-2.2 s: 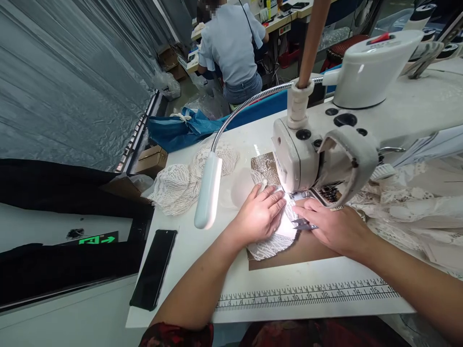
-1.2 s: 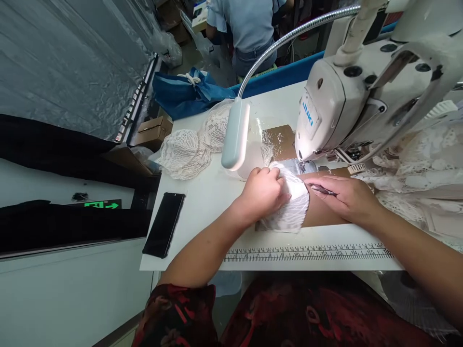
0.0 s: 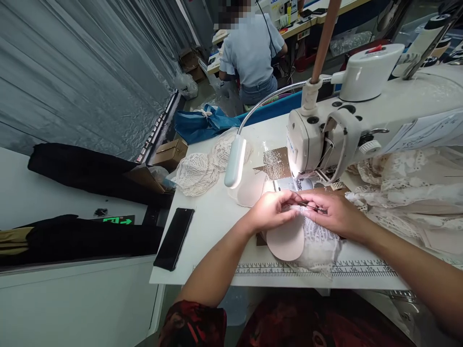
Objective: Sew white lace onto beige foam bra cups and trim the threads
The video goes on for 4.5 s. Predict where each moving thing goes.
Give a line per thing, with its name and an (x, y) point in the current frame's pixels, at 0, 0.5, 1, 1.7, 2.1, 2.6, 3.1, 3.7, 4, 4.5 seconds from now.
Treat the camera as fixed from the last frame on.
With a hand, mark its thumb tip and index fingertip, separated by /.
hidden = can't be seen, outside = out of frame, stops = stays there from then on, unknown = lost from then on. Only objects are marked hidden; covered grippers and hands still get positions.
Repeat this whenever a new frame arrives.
beige foam bra cup with white lace: (298, 238) (305, 229) (326, 242) (328, 248) (328, 247) (329, 249) (341, 265) (340, 266) (340, 264) (340, 268)
beige foam bra cup with white lace: (251, 188) (254, 207) (265, 222) (271, 241) (273, 239) (275, 239) (276, 236) (280, 240) (276, 235) (279, 243)
black metal thread snips: (313, 207) (326, 210) (335, 218) (299, 209) (298, 209) (294, 205) (292, 203) (301, 208) (299, 204) (295, 211)
left hand: (297, 210)/(299, 200) (259, 192)/(258, 186) (270, 199)/(262, 202) (288, 220)/(283, 219) (287, 218)/(290, 216) (291, 218)/(292, 219) (268, 222)/(270, 207) (286, 219)/(284, 218) (283, 212)/(284, 213) (290, 221)/(287, 220)
right hand: (306, 209)/(297, 199) (321, 213)/(307, 202) (321, 223)/(315, 218) (286, 215)/(289, 218) (293, 214)/(287, 208) (288, 211)/(287, 207) (287, 211)/(290, 218) (288, 209)/(284, 205) (296, 207)/(290, 201) (287, 213)/(284, 213)

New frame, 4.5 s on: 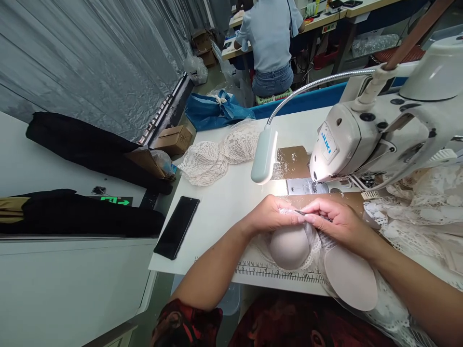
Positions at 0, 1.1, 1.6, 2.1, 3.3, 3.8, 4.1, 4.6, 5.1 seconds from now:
beige foam bra cup with white lace: (351, 278) (351, 273) (236, 148) (241, 144) stops
beige foam bra cup with white lace: (289, 245) (286, 251) (196, 169) (203, 163) stops
black metal thread snips: (314, 215) (363, 233) hidden hidden outside outside outside (334, 276) (310, 210)
beige foam bra cup with white lace: hidden hidden hidden hidden outside hidden (400, 334) (285, 285) (234, 298)
beige foam bra cup with white lace: hidden hidden hidden hidden outside hidden outside (304, 322) (251, 209)
left hand: (309, 225)/(303, 223) (292, 247)/(294, 213) (186, 154)/(188, 154) (243, 180)/(240, 165) outside unknown
right hand: (305, 216)/(300, 215) (343, 238)/(347, 240) (248, 169)/(234, 153) (319, 230)/(294, 223) outside outside outside (321, 289)/(307, 255) (293, 196)/(287, 202)

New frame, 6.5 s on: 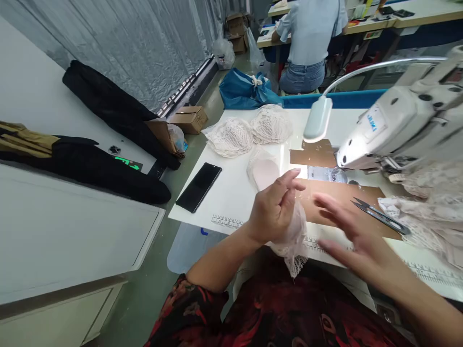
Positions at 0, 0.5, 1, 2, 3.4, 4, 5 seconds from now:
beige foam bra cup with white lace: (291, 234) (364, 270) (330, 236) (345, 256) (329, 247) (325, 248) (343, 248)
beige foam bra cup with white lace: (264, 170) (262, 171) (243, 171) stops
left hand: (293, 193)/(297, 170) (280, 192)/(280, 182) (316, 257)/(322, 209) (344, 253)/(338, 249) (332, 260)/(325, 210) (328, 247)/(320, 234) (353, 237)/(337, 234)
right hand: (326, 231)/(320, 199) (371, 248)/(347, 238) unknown

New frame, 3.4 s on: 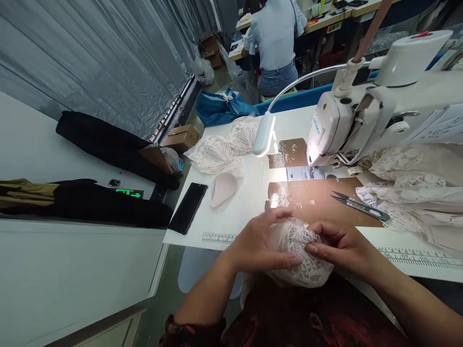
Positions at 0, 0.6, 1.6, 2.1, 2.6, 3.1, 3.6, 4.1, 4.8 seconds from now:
beige foam bra cup with white lace: (300, 253) (299, 253) (314, 251) (265, 174) (295, 199) (291, 186) (290, 181) (288, 179) (259, 194)
beige foam bra cup with white lace: (226, 187) (226, 187) (226, 187) (226, 187) (226, 187) (226, 187) (226, 187) (226, 187) (228, 220)
left hand: (299, 266)/(292, 217) (299, 252)/(295, 239) (318, 239)/(308, 237) (279, 177)/(275, 187) (313, 194)/(310, 198) (308, 184)/(314, 178) (303, 180)/(310, 173) (304, 185)/(302, 168) (228, 213)/(231, 210)
right hand: (307, 250)/(309, 248) (303, 241)/(304, 249) (311, 228)/(319, 236) (340, 194)/(335, 199) (328, 199)/(314, 200) (329, 191)/(310, 185) (329, 192)/(310, 183) (326, 186)/(315, 180) (295, 234)/(288, 195)

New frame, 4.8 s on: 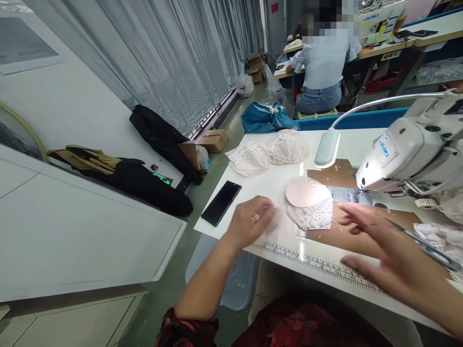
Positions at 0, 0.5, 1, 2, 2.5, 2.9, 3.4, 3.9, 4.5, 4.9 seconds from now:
beige foam bra cup with white lace: (308, 201) (308, 204) (263, 196) stops
beige foam bra cup with white lace: (269, 220) (379, 296) (355, 252) (358, 270) (359, 275) (360, 269) (364, 273) (359, 265) (326, 199) (332, 210)
left hand: (275, 212)/(274, 211) (331, 214)/(328, 205) (331, 265)/(344, 224) (331, 262)/(320, 253) (350, 270)/(343, 248) (360, 260)/(352, 258) (365, 250)/(351, 261) (366, 233)/(348, 240) (350, 210)/(345, 217) (363, 217)/(358, 219)
right hand: (341, 252)/(340, 209) (379, 257)/(371, 259) (370, 288)/(364, 287) (380, 248)/(371, 250) (353, 255)/(354, 263) (362, 244)/(366, 258) (368, 244)/(365, 250) (371, 237)/(368, 242) (402, 223)/(380, 219) (378, 226)/(359, 225)

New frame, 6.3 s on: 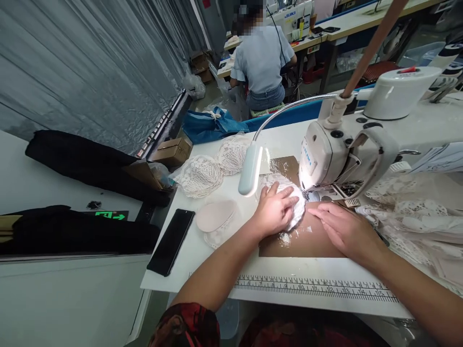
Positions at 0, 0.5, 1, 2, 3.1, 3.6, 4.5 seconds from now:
beige foam bra cup with white lace: (282, 200) (291, 250) (295, 244) (291, 224) (282, 219) stops
left hand: (290, 212)/(299, 203) (291, 221)/(295, 215) (293, 214)/(297, 209) (293, 215)/(304, 202) (308, 235)/(312, 229) (308, 235)/(313, 230) (296, 223)/(307, 208)
right hand: (327, 220)/(308, 211) (322, 229)/(307, 228) (326, 227)/(316, 229) (327, 215)/(313, 212) (332, 233)/(319, 236) (333, 230)/(319, 234) (328, 228)/(315, 229)

